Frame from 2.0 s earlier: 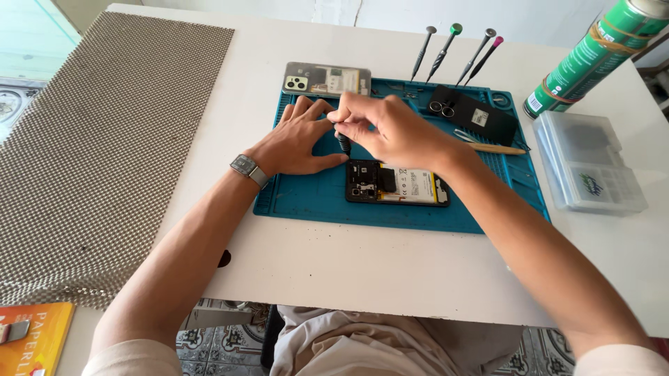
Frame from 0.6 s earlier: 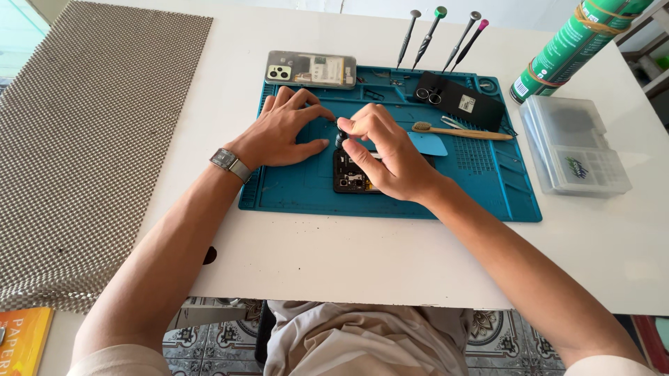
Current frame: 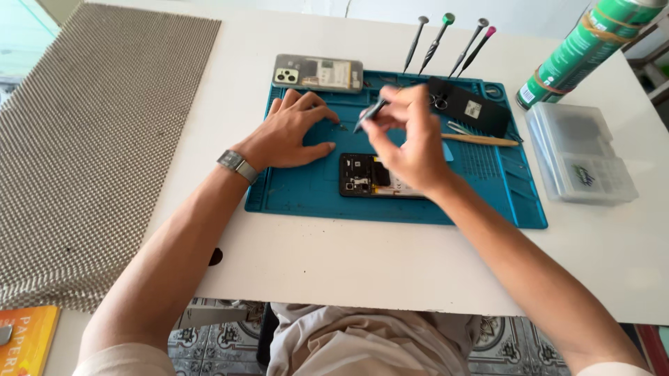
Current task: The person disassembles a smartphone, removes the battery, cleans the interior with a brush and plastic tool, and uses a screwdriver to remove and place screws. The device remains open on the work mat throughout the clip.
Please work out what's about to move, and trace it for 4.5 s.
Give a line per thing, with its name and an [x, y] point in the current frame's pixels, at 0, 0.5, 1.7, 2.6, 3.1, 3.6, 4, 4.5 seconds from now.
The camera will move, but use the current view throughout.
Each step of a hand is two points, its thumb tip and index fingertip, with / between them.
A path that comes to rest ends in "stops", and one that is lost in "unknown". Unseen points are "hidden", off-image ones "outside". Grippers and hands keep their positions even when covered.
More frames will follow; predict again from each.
dark precision screwdriver: [370, 113] [364, 97] [349, 108] [354, 102] [353, 103] [352, 106] [349, 107] [388, 110]
left hand: [329, 149]/[334, 121] [328, 147]/[324, 131] [329, 149]/[331, 127] [332, 135]/[329, 127] [333, 134]/[329, 128] [331, 136]/[326, 129] [331, 135]/[327, 127] [339, 147]/[330, 135]
right hand: [365, 120]/[385, 97] [361, 106]/[381, 80] [345, 119]/[355, 95] [352, 107]/[370, 81] [352, 109]/[370, 82] [347, 113]/[365, 86] [344, 118]/[357, 90] [386, 119]/[409, 91]

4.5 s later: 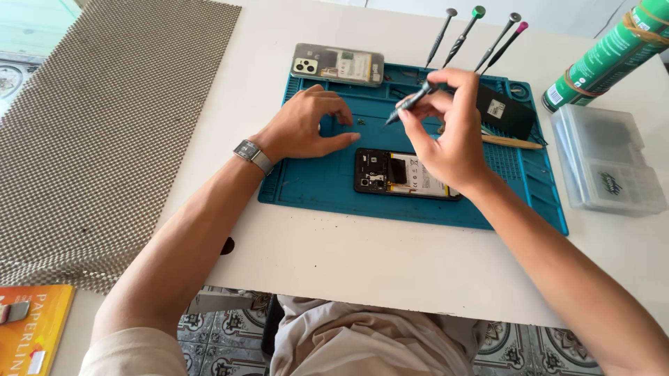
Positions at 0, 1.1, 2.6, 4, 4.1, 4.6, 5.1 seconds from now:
dark precision screwdriver: [409, 102] [404, 124] [399, 129] [403, 126] [404, 126] [406, 122] [390, 128]
left hand: [354, 139]/[345, 126] [352, 147]/[337, 137] [352, 116]/[330, 122] [352, 125]/[357, 128] [355, 125]/[358, 124] [353, 136]/[360, 128] [352, 137]/[360, 131]
right hand: [405, 112]/[432, 84] [399, 136]/[415, 101] [402, 139]/[406, 116] [400, 142]/[414, 116] [401, 139]/[416, 114] [407, 126]/[430, 113] [390, 134]/[412, 125]

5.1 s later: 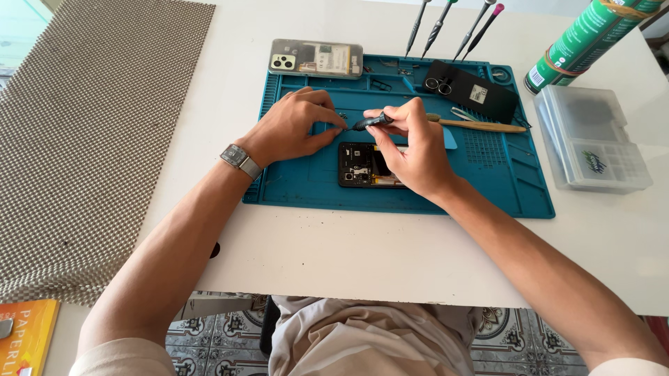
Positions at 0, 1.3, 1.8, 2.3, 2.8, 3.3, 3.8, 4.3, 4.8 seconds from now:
dark precision screwdriver: [371, 122] [374, 119] [375, 119] [373, 121] [373, 122] [373, 121] [373, 120] [375, 118] [386, 128]
right hand: [372, 128]/[392, 118] [375, 124]/[397, 113] [376, 126]/[397, 115] [373, 127]/[395, 116] [374, 126]/[396, 115] [374, 125]/[397, 114] [375, 125]/[397, 113] [376, 124]/[398, 113] [391, 129]/[407, 100]

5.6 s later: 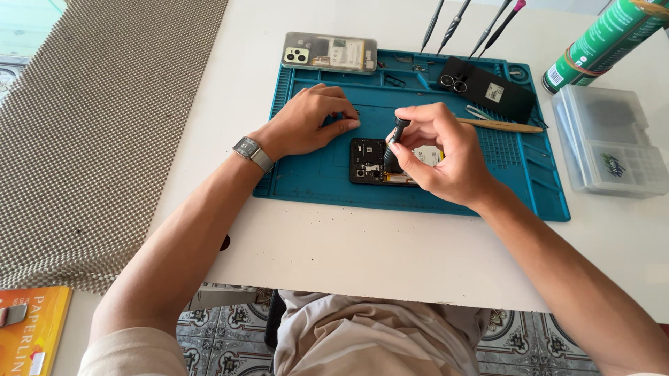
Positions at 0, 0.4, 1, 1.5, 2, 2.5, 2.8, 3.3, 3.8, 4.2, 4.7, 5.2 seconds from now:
dark precision screwdriver: [393, 145] [396, 153] [394, 147] [397, 148] [399, 147] [399, 147] [394, 146] [430, 103] [421, 107] [410, 106] [387, 111] [390, 109]
left hand: [356, 126]/[353, 121] [356, 127]/[353, 121] [357, 125]/[353, 121] [358, 126]/[353, 122] [358, 126]/[353, 123] [356, 125]/[353, 122] [354, 131]/[348, 119] [355, 128]/[353, 101] [355, 132]/[355, 106] [354, 132]/[354, 115] [355, 137]/[357, 116] [356, 136]/[362, 118]
right hand: [395, 149]/[401, 117] [405, 144]/[414, 143] [400, 145]/[412, 144] [409, 145]/[420, 144] [407, 143]/[421, 144] [412, 139]/[422, 142] [391, 153]/[406, 126] [429, 109]/[451, 87] [419, 119]/[432, 98] [413, 107]/[437, 92] [384, 117]/[395, 99] [387, 116]/[399, 98]

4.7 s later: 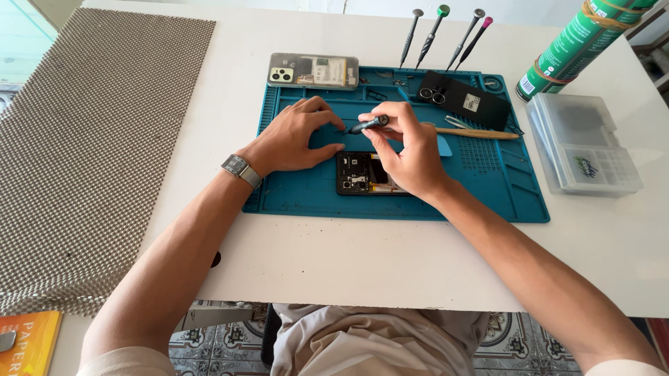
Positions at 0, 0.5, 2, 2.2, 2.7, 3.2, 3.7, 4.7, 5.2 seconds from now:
dark precision screwdriver: [368, 124] [371, 123] [381, 119] [380, 120] [379, 122] [378, 123] [376, 125] [372, 143] [365, 158]
right hand: [365, 130]/[375, 113] [369, 130]/[378, 112] [383, 124]/[398, 104] [382, 126]/[397, 106] [380, 127]/[395, 108] [379, 128]/[394, 109] [376, 130]/[390, 113] [378, 145]/[393, 119] [365, 165]/[374, 133]

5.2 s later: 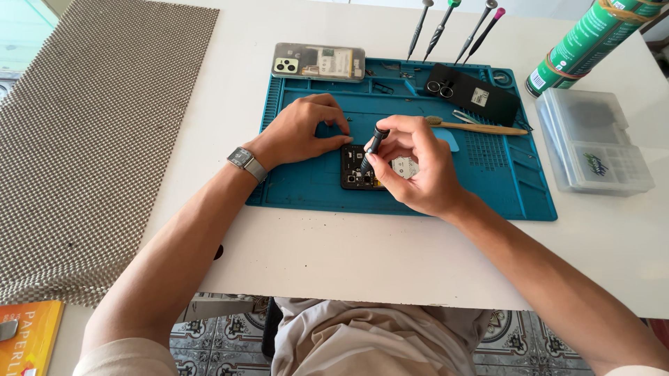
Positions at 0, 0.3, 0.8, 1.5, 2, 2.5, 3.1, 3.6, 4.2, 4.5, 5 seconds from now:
dark precision screwdriver: [371, 151] [369, 154] [369, 157] [361, 159] [358, 159] [364, 161] stops
left hand: [346, 143]/[345, 134] [347, 143]/[344, 135] [346, 143]/[344, 134] [346, 143]/[343, 135] [344, 143]/[343, 134] [346, 143]/[343, 134] [343, 142]/[344, 134] [346, 143]/[344, 134] [350, 125]/[367, 145] [360, 139]/[342, 167] [362, 149]/[371, 154]
right hand: [371, 158]/[381, 126] [369, 163]/[376, 132] [379, 160]/[381, 147] [362, 173]/[364, 148] [363, 172]/[361, 145] [372, 170]/[372, 149] [371, 181]/[371, 149] [370, 188]/[379, 157] [379, 173]/[392, 150] [377, 177]/[386, 153] [377, 176]/[387, 151]

